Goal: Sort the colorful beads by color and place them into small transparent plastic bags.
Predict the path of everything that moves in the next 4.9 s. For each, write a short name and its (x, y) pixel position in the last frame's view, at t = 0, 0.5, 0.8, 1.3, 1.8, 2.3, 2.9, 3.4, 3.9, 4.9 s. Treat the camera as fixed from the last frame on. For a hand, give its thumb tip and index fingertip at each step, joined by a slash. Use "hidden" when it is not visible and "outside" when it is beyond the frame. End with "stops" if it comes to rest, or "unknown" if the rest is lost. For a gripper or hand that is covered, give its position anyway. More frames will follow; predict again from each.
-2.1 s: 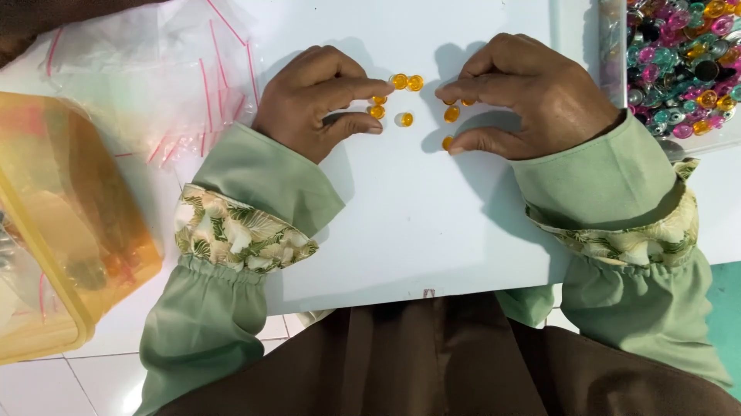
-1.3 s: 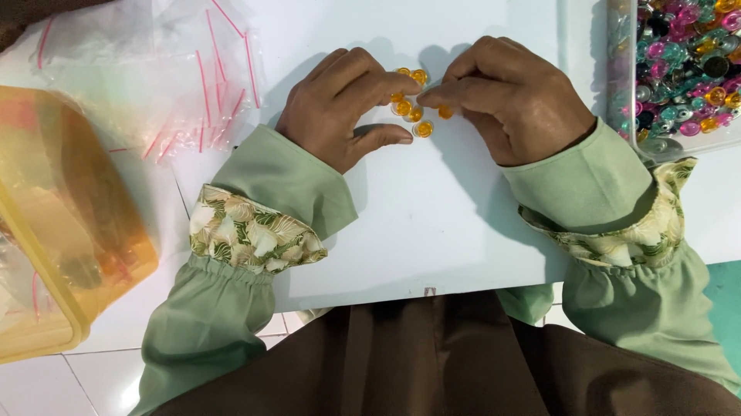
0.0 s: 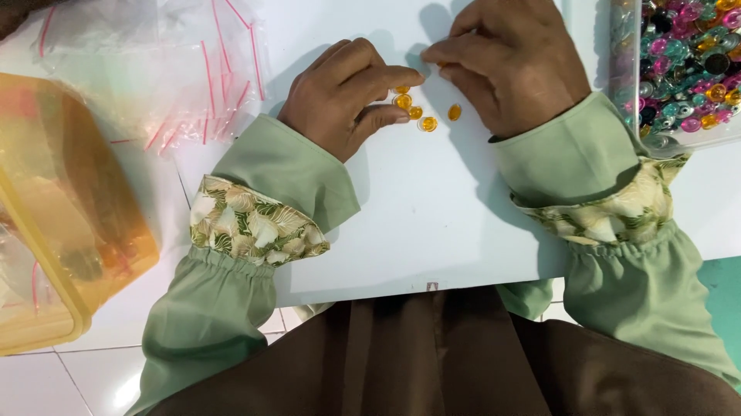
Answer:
bunch of orange beads: (421, 106) (431, 91) (437, 93) (440, 87) (439, 86) (433, 89) stops
small clear zip bag: hidden hidden hidden hidden hidden hidden hidden hidden (165, 172) (308, 184)
left hand: (412, 110)/(413, 77) (418, 135)/(409, 56) (431, 129)/(428, 55) (425, 106)/(428, 50) (429, 121)/(431, 35) (422, 141)/(418, 40) (404, 220)/(391, 158) (239, 181)/(124, 132) (241, 183)/(128, 137) (323, 209)/(283, 135)
right hand: (438, 58)/(428, 50) (455, 135)/(454, 42) (447, 109)/(445, 39) (456, 100)/(455, 38) (452, 108)/(447, 29) (444, 133)/(436, 46) (424, 179)/(437, 110) (199, 228)/(145, 176) (160, 165)/(152, 150) (301, 168)/(299, 156)

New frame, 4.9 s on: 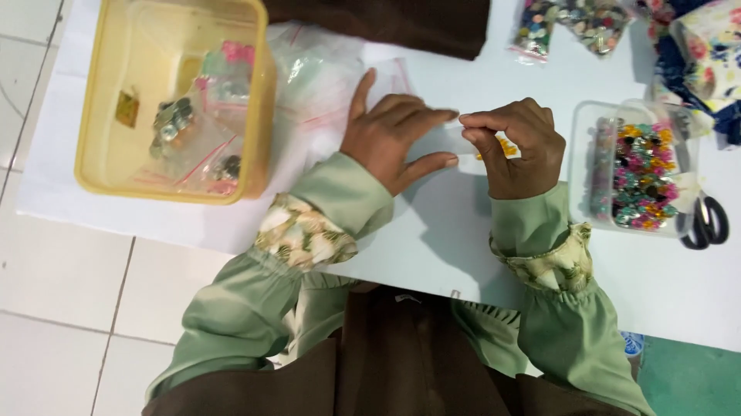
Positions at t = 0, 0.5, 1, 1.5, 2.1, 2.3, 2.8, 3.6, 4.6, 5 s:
small clear zip bag: (463, 139) (500, 121) (506, 127) (501, 133) (505, 129) (500, 129) (499, 134) (491, 132) (481, 136) (471, 136)
left hand: (456, 161)/(451, 116) (481, 118)/(479, 120) (497, 129)/(493, 128) (499, 133)/(493, 128) (509, 131)/(495, 131) (506, 139)/(491, 138) (510, 143)/(492, 143) (496, 164)/(500, 108) (498, 153)/(513, 110) (486, 144)/(493, 121)
right hand: (468, 126)/(466, 123) (519, 124)/(534, 104) (519, 130)/(521, 116) (519, 135)/(517, 125) (516, 133)/(516, 134) (507, 137)/(511, 140) (500, 144)/(506, 134) (505, 151)/(501, 139) (491, 157)/(485, 159) (490, 155)/(479, 138)

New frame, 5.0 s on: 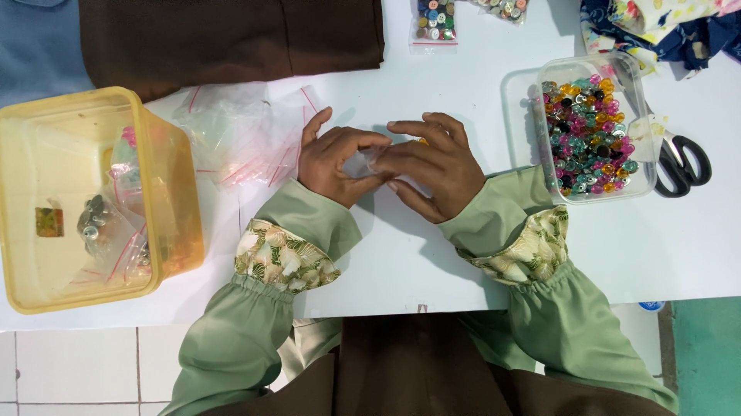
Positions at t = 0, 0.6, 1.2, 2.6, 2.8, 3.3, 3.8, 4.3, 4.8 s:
bunch of orange beads: (423, 143) (415, 146) (417, 153) (418, 145) (414, 147) (422, 148) (430, 150) (440, 151) (419, 162)
small clear zip bag: (368, 162) (371, 151) (380, 156) (377, 156) (377, 156) (384, 160) (388, 162) (389, 165) (389, 168)
left hand: (393, 162)/(387, 141) (397, 162)/(382, 134) (403, 172)/(392, 143) (401, 172)/(386, 136) (402, 171)/(389, 134) (407, 177)/(396, 142) (410, 180)/(401, 146) stops
right hand: (389, 178)/(373, 164) (410, 162)/(402, 152) (421, 142)/(416, 139) (416, 148)/(411, 115) (411, 162)/(404, 148) (422, 154)/(420, 154) (434, 143)/(428, 143) (440, 137)/(435, 132) (401, 162)/(394, 161)

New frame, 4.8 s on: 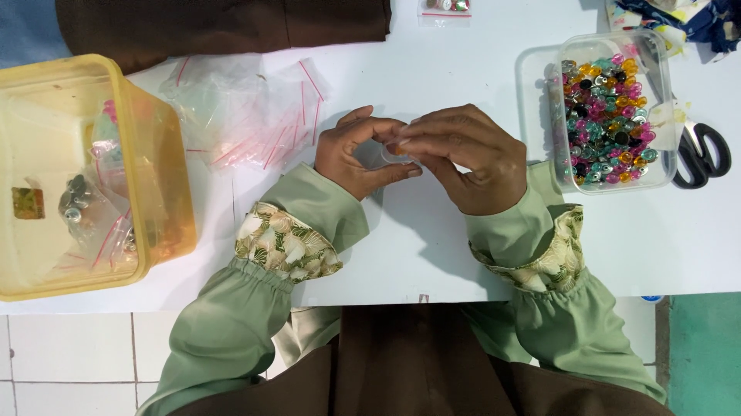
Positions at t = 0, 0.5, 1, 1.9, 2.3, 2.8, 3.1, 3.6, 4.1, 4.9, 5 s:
bunch of orange beads: (427, 149) (402, 162) (374, 177) hidden hidden (392, 162) (391, 162) (413, 153) (433, 121) (414, 135) (406, 146)
small clear zip bag: (394, 153) (392, 154) (382, 145) (392, 158) (400, 148) (399, 144) (408, 143) (430, 126) (450, 95) (415, 109) (409, 108)
left hand: (417, 170)/(407, 132) (416, 170)/(406, 132) (415, 155)/(399, 116) (419, 172)/(411, 134) (419, 172)/(408, 123) (406, 144)/(396, 125) (423, 175)/(413, 132) (425, 170)/(427, 149) (402, 139)/(387, 89) (408, 140)/(417, 111) (390, 129)/(386, 155)
right hand: (409, 146)/(402, 145) (415, 145)/(400, 150) (450, 147)/(445, 142) (401, 167)/(396, 160) (396, 162)/(398, 161) (418, 139)/(427, 109) (434, 126)/(434, 125) (469, 107)/(469, 110) (491, 87)/(484, 94) (447, 119)/(434, 99) (442, 116)/(446, 87)

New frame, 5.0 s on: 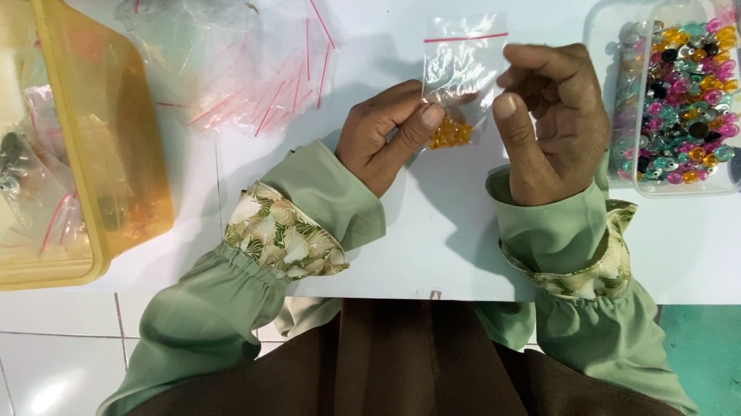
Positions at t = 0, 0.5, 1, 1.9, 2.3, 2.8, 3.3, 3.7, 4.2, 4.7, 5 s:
bunch of orange beads: (449, 134) (429, 138) (429, 143) (468, 105) (459, 112) (441, 134) (437, 140) (432, 135) (431, 134) (465, 117) (435, 114)
small clear zip bag: (461, 81) (449, 112) (443, 117) (514, 71) (457, 84) (456, 89) (455, 101) (449, 111) (450, 112) (495, 68) (438, 73)
left hand: (431, 110)/(418, 141) (428, 101)/(436, 96) (431, 108)/(434, 110) (458, 138)/(462, 83) (440, 112)/(464, 87) (424, 97)/(442, 99) (421, 97)/(431, 97) (420, 96)/(428, 92) (418, 99)/(423, 103) (410, 91)/(403, 61) (463, 149)/(461, 68)
right hand: (505, 97)/(515, 53) (444, 134)/(485, 62) (478, 110)/(477, 104) (509, 98)/(501, 85) (507, 93)/(515, 58) (473, 114)/(474, 109) (471, 121)/(470, 111) (480, 120)/(481, 107) (467, 126)/(471, 107) (498, 93)/(505, 94) (490, 120)/(462, 86)

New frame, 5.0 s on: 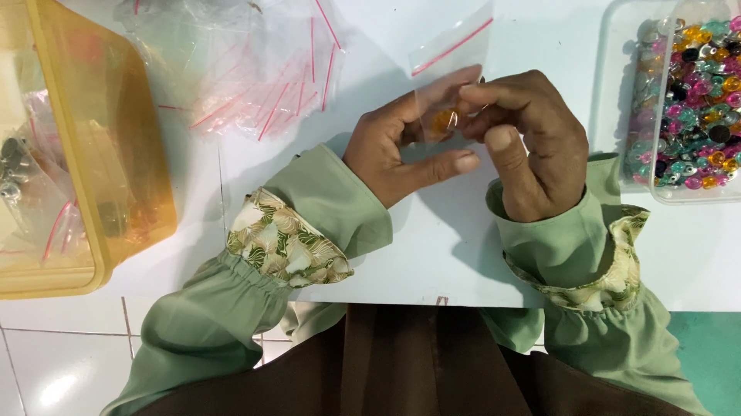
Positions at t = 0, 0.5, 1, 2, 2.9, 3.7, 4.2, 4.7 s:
bunch of orange beads: (445, 121) (464, 147) (459, 142) (283, 254) hidden hidden hidden hidden
small clear zip bag: (449, 79) (475, 109) (489, 93) (319, 228) (50, 171) hidden hidden hidden
left hand: (474, 158)/(473, 73) (472, 164)/(489, 119) (470, 156)/(474, 130) (274, 291)/(288, 266) (70, 184)/(51, 164) (700, 214)/outside (654, 74)/(681, 80) outside
right hand: (504, 129)/(473, 92) (502, 102)/(505, 96) (518, 99)/(523, 94) (374, 211)/(388, 181) (36, 275)/outside (732, 174)/outside (739, 119)/(736, 91) outside

